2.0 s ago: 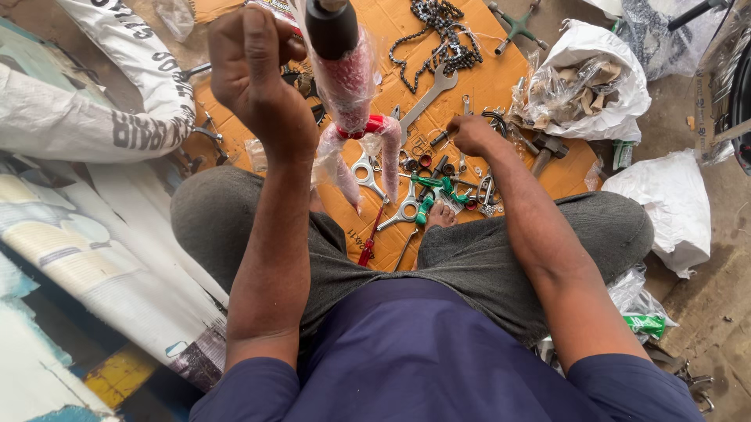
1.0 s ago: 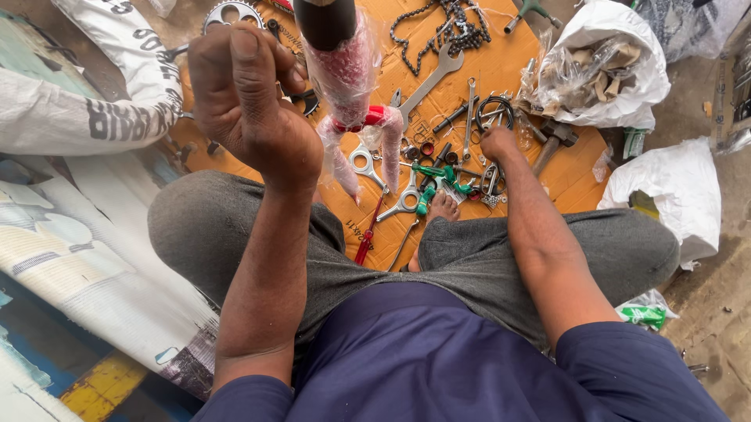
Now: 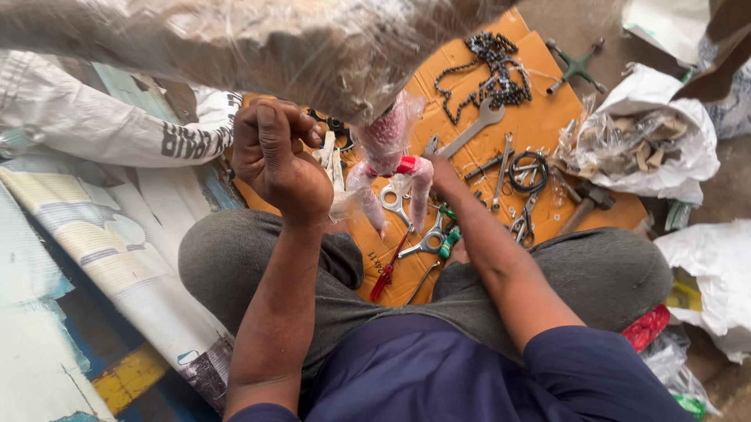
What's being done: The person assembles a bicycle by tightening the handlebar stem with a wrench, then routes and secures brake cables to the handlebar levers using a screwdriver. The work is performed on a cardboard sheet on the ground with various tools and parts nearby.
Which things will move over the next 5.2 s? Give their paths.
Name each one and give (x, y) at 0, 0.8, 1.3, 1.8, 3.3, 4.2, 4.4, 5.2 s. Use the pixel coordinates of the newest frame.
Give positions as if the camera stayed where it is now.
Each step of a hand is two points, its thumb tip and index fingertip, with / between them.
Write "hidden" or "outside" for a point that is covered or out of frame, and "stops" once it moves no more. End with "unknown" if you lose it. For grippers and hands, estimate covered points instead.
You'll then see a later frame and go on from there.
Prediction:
silver double-ended ring spanner: (431, 148) hidden hidden hidden (424, 131) (426, 108) (427, 107) (433, 113)
plastic-wrapped bicycle frame with handlebar and fork: (375, 111) (375, 111) (375, 111) (375, 111) (369, 71) (363, 66) (363, 66) (373, 48)
left hand: (263, 111)/(287, 124) (248, 118)/(284, 129) (261, 118)/(293, 128) (225, 141)/(259, 136) (402, 204)/(389, 186) (117, 156)/(141, 111) outside outside
right hand: (410, 168)/(415, 165) (406, 171)/(403, 150) (391, 167)/(387, 154) (384, 112)/(382, 105) (419, 137)/(420, 142) (420, 141)/(416, 150) (422, 141)/(417, 152) (424, 146)/(420, 156)

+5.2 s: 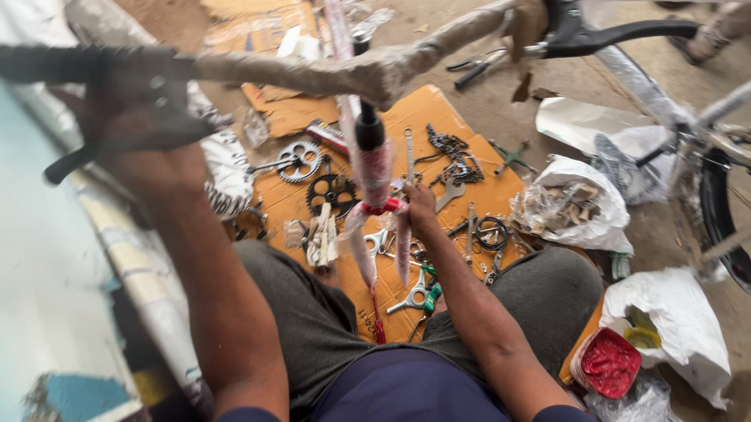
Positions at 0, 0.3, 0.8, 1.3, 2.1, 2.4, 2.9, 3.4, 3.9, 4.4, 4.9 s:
silver double-ended ring spanner: (411, 161) (442, 152) (707, 110) (466, 5) (330, 14) (345, 12) (361, 10) outside outside outside (422, 14)
plastic-wrapped bicycle frame with handlebar and fork: (370, 103) (363, 107) (385, 114) (401, 127) (410, 103) (412, 137) (414, 176) (409, 155) (391, 147) (409, 169) (412, 173)
left hand: (56, 103)/(91, 76) (177, 96)/(224, 89) (345, 21)/(391, 51) outside/(399, 48) (389, 38)/(400, 61) (396, 47)/(405, 65) (383, 43)/(402, 60) (377, 43)/(397, 62) (353, 20)/(382, 49) (373, 30)/(395, 57) (370, 29)/(393, 55)
right hand: (406, 185)/(403, 193) (424, 170)/(423, 175) (746, 52)/(704, 69) (502, 24)/outside (205, 61)/(232, 65) (182, 16)/(218, 7) outside (407, 34)/(378, 29) outside (363, 19)/(357, 4) (414, 24)/(418, 28)

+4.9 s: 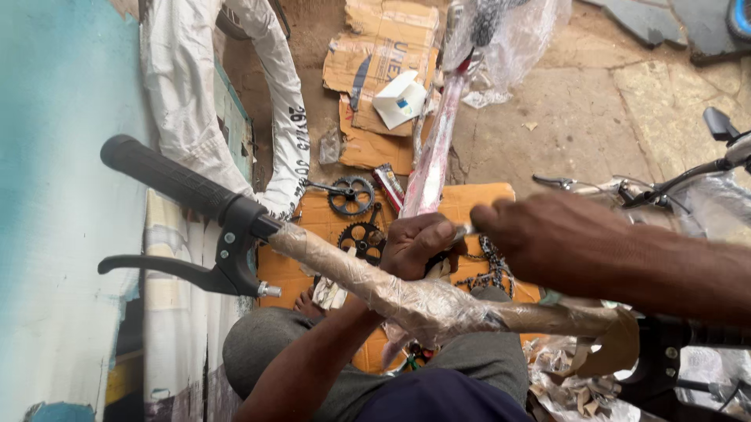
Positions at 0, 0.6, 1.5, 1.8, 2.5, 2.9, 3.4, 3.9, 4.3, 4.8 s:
silver double-ended ring spanner: (516, 213) (512, 187) (495, 225) (503, 236) (508, 223) (499, 223) (530, 171) (537, 210) (470, 155) (506, 164)
left hand: (444, 224)/(456, 251) (453, 223)/(457, 252) (401, 216)/(454, 207) (400, 219)/(457, 207) (401, 216)/(460, 209) (398, 212)/(460, 206) (417, 218)/(459, 223) (434, 216)/(461, 241) (424, 212)/(462, 238) (451, 223)/(466, 244)
right hand: (501, 219)/(504, 222) (480, 203)/(488, 195) (438, 245)/(418, 223) (445, 247)/(418, 228) (440, 240)/(429, 233) (442, 228)/(421, 225) (483, 194)/(492, 186) (486, 224)/(496, 217) (446, 185)/(451, 173) (470, 193)/(476, 181)

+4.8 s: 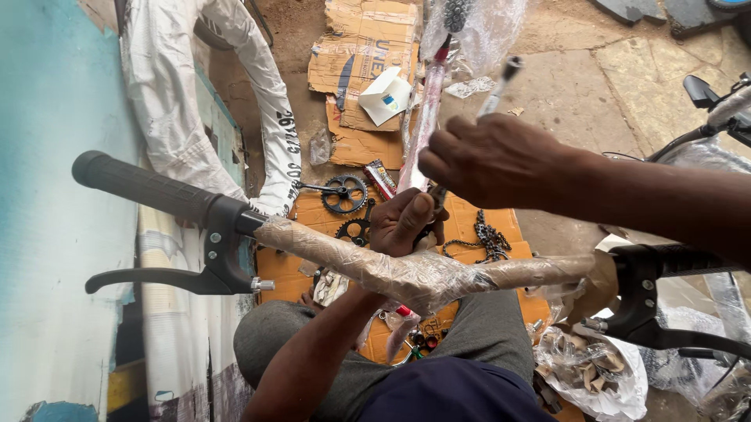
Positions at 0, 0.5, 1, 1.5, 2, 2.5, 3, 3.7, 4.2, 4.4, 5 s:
silver double-ended ring spanner: (472, 137) (507, 150) (519, 193) (444, 137) (470, 143) (491, 151) (496, 163) (512, 197) (450, 153) (514, 197) (525, 193)
left hand: (422, 197)/(441, 218) (416, 195)/(438, 215) (422, 193)/(439, 215) (423, 198)/(441, 217) (419, 196)/(441, 219) (419, 200)/(444, 220) (399, 194)/(437, 217) (408, 194)/(437, 219) (421, 198)/(443, 215) (418, 195)/(441, 219) (415, 199)/(443, 220)
right hand: (441, 169)/(445, 157) (466, 178)/(475, 166) (468, 204)/(482, 200) (414, 181)/(418, 161) (438, 173)/(445, 160) (454, 175)/(463, 170) (450, 190)/(467, 184) (473, 208)/(478, 199) (422, 183)/(422, 167) (471, 203)/(480, 197) (480, 202)/(495, 197)

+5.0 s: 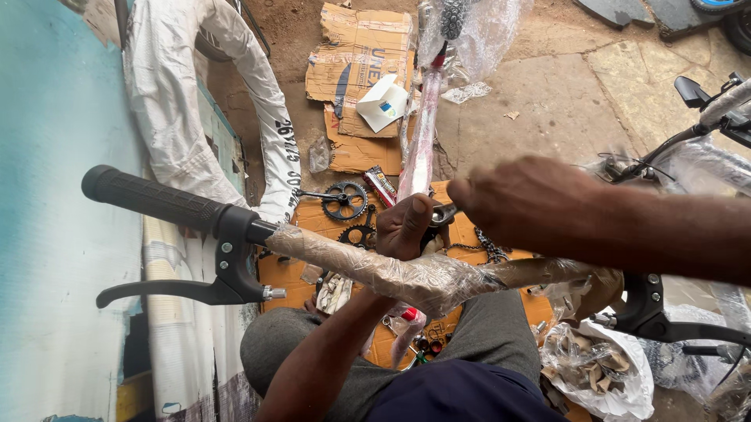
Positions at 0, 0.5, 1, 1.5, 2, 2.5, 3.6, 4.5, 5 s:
silver double-ended ring spanner: (522, 191) (487, 200) (458, 198) (475, 205) (479, 161) (455, 142) (511, 171) (494, 153) (430, 140)
left hand: (417, 199)/(444, 219) (404, 205)/(448, 215) (389, 205)/(436, 201) (382, 209)/(432, 191) (380, 208)/(433, 199) (412, 206)/(442, 215) (428, 206)/(446, 229) (421, 206)/(443, 224) (432, 202)/(445, 219)
right hand: (479, 202)/(493, 196) (439, 222)/(419, 209) (421, 220)/(383, 207) (441, 225)/(395, 212) (438, 188)/(449, 176) (421, 193)/(432, 171) (469, 217)/(470, 201) (462, 184)/(461, 183) (422, 192)/(415, 177)

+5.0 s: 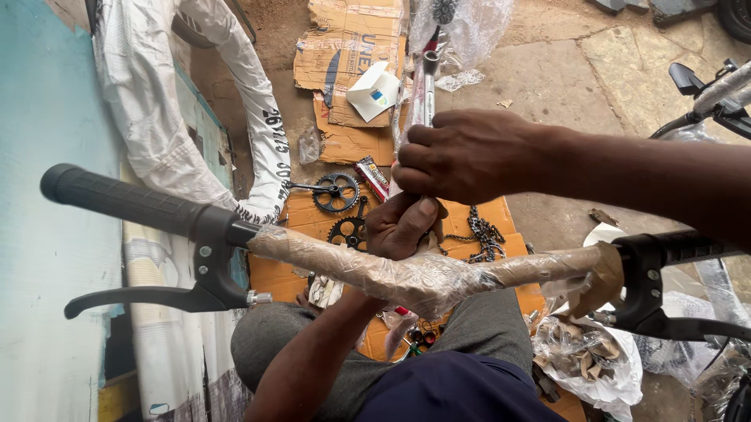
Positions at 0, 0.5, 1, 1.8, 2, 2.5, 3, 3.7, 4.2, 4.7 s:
silver double-ended ring spanner: (424, 134) (486, 148) (450, 141) (513, 162) (466, 135) (465, 143) (433, 141) (423, 138) (440, 144) (510, 121)
left hand: (426, 200)/(439, 216) (400, 196)/(428, 217) (412, 195)/(437, 213) (401, 202)/(431, 214) (408, 194)/(434, 209) (423, 199)/(437, 212) (417, 196)/(434, 209) (432, 203)/(442, 217) (408, 207)/(438, 221) (384, 198)/(433, 207)
right hand: (416, 189)/(408, 173) (428, 208)/(455, 184) (417, 170)/(418, 161) (460, 171)/(470, 175) (421, 166)/(428, 156) (426, 173)/(435, 160) (409, 176)/(415, 165) (412, 186)/(400, 168) (425, 213)/(435, 179) (432, 152)/(468, 170)

